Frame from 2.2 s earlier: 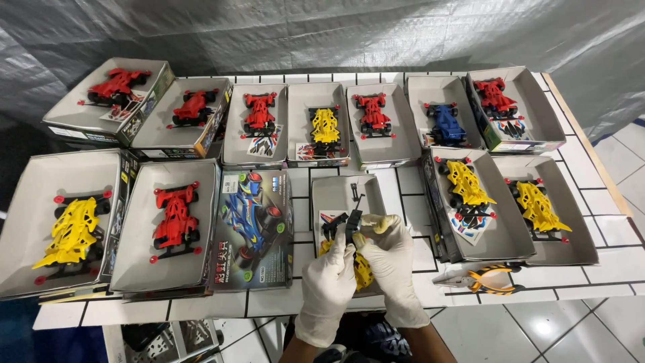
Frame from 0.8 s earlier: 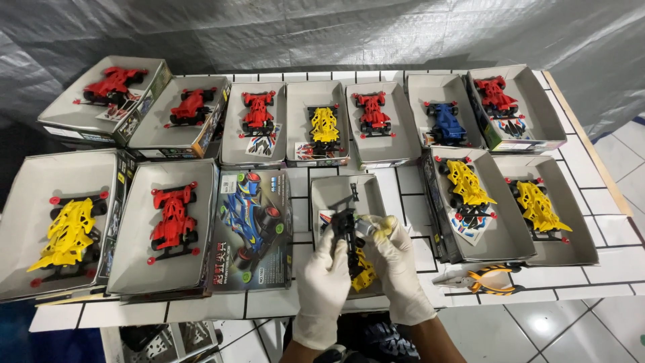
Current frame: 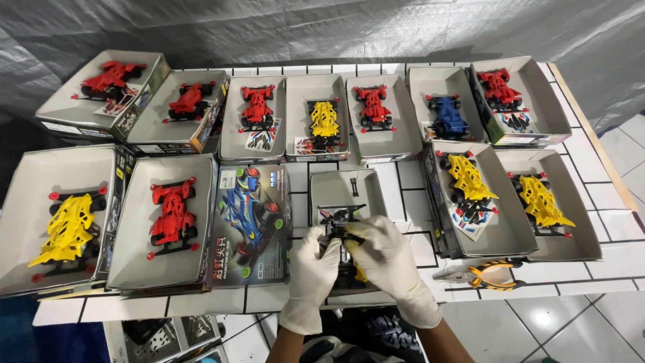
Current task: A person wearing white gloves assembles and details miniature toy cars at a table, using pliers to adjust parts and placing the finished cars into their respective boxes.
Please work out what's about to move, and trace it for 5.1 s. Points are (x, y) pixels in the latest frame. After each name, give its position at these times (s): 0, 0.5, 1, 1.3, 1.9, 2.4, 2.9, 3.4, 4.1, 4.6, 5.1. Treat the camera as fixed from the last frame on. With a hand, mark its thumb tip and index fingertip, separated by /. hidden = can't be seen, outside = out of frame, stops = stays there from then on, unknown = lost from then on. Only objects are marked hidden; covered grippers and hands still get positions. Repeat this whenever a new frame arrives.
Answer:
black toy car chassis: (340, 236) (336, 240) (346, 238) (347, 236) (356, 242) (347, 249) (340, 218) (349, 203) (358, 193) (357, 198) (343, 198)
left hand: (337, 242)/(331, 233) (336, 242)/(323, 238) (338, 259)/(331, 248) (335, 264)/(333, 254) (347, 273)/(338, 260) (340, 272)/(339, 264) (336, 230)/(329, 225) (336, 211)/(333, 218) (347, 203)/(344, 192) (348, 252)/(344, 219) (348, 238)/(345, 221)
right hand: (353, 239)/(353, 235) (363, 234)/(368, 213) (350, 259)/(352, 255) (351, 269)/(351, 261) (354, 275)/(358, 271) (357, 275)/(354, 274) (369, 262)/(367, 257) (378, 259)/(377, 253) (403, 248)/(403, 241) (412, 254)/(411, 249) (432, 271)/(431, 265)

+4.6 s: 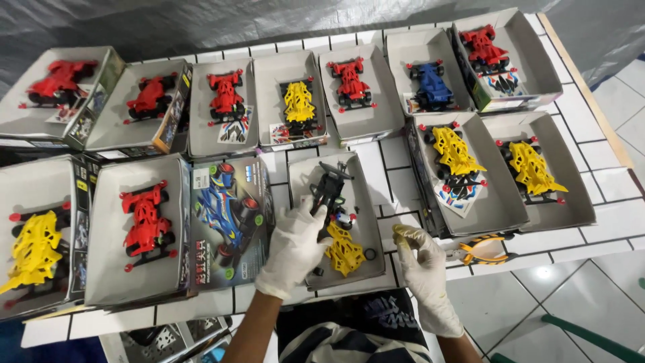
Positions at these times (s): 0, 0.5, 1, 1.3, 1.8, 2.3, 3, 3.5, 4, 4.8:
small silver motor: (343, 219) (343, 219) (335, 210) (329, 204) (333, 225) (320, 235) (325, 262) (319, 272) (323, 274) (324, 247)
orange and black pliers: (472, 252) (472, 252) (472, 252) (472, 252) (468, 255) (451, 257) (375, 293) (365, 290) (373, 288) (359, 268)
left hand: (332, 241)/(325, 207) (331, 227)/(327, 209) (326, 222)/(336, 208) (327, 208)/(330, 200) (333, 230)/(338, 219) (314, 227)/(327, 227) (331, 263)/(338, 249) (327, 275)/(324, 256) (335, 274)/(329, 265) (337, 245)/(336, 235)
right hand: (397, 237)/(396, 232) (420, 252)/(419, 246) (435, 258)/(426, 246) (498, 263)/(492, 242) (491, 260)/(490, 252) (469, 284)/(472, 271) (391, 321)/(366, 294) (393, 329)/(364, 295) (384, 321)/(368, 308) (370, 310)/(350, 279)

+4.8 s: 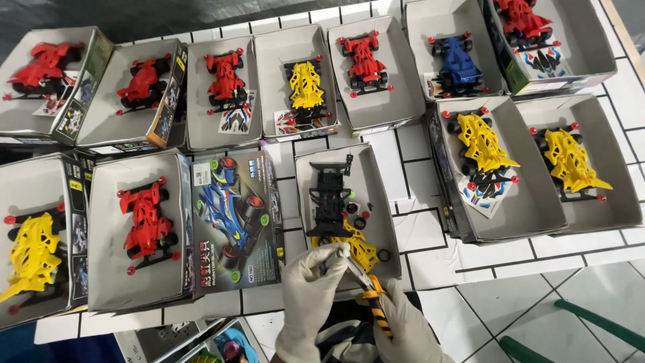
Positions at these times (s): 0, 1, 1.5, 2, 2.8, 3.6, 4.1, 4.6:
black toy car chassis: (329, 200) (329, 200) (329, 200) (329, 200) (329, 200) (325, 200) (334, 187) (338, 189)
small silver motor: (334, 259) (357, 231) (371, 220) (371, 220) (371, 220) (362, 214) (367, 204) (373, 198)
orange and black pliers: (372, 291) (452, 284) (460, 295) (397, 344) stops
gray cardboard box tray: (346, 214) (346, 214) (346, 214) (343, 219) (350, 216) (350, 215) (363, 205) (374, 208)
loose yellow car body shell: (356, 249) (356, 249) (356, 249) (356, 249) (356, 249) (353, 244) (356, 237) (369, 228)
left hand: (347, 259)/(347, 247) (369, 244)/(365, 227) (357, 288)/(323, 248) (352, 291)/(299, 256) (350, 301)/(286, 266) (349, 291)/(291, 254) (352, 300)/(287, 256) (347, 283)/(307, 242)
right hand: (382, 323)/(361, 290) (442, 287)/(447, 277) (430, 270)/(439, 257) (385, 246)/(381, 229) (394, 238)/(401, 237) (391, 227)/(386, 203) (421, 229)/(409, 197) (435, 214)/(426, 200)

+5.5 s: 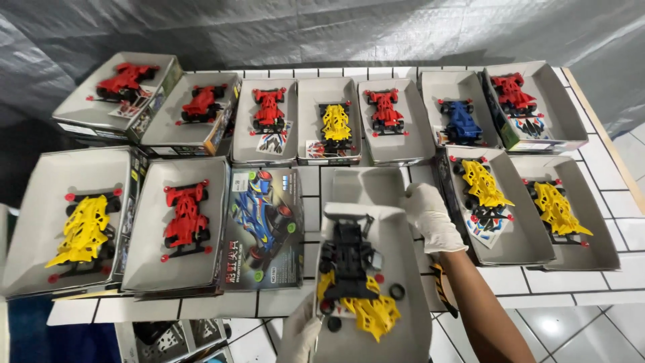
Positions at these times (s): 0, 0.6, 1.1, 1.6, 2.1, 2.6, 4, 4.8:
gray cardboard box tray: (375, 285) (370, 296) (372, 295) (373, 299) (373, 297) (372, 304) hidden hidden
box lid with white race car picture: (367, 189) (369, 223) (374, 220) (369, 228) (370, 228) (367, 236) (364, 235) (344, 229)
left hand: (320, 310)/(327, 287) (328, 276)/(346, 261) (322, 269)/(325, 248) (322, 275)/(325, 251) (363, 310)/(340, 255) (348, 300)/(335, 271) (359, 301)/(352, 272) (336, 301)/(303, 260)
right hand: (404, 202)/(405, 200) (422, 251)/(402, 230) (414, 242)/(413, 233) (402, 264)/(405, 233) (398, 309)/(419, 250) (400, 303)/(411, 269) (413, 296)/(407, 284) (379, 276)/(381, 261)

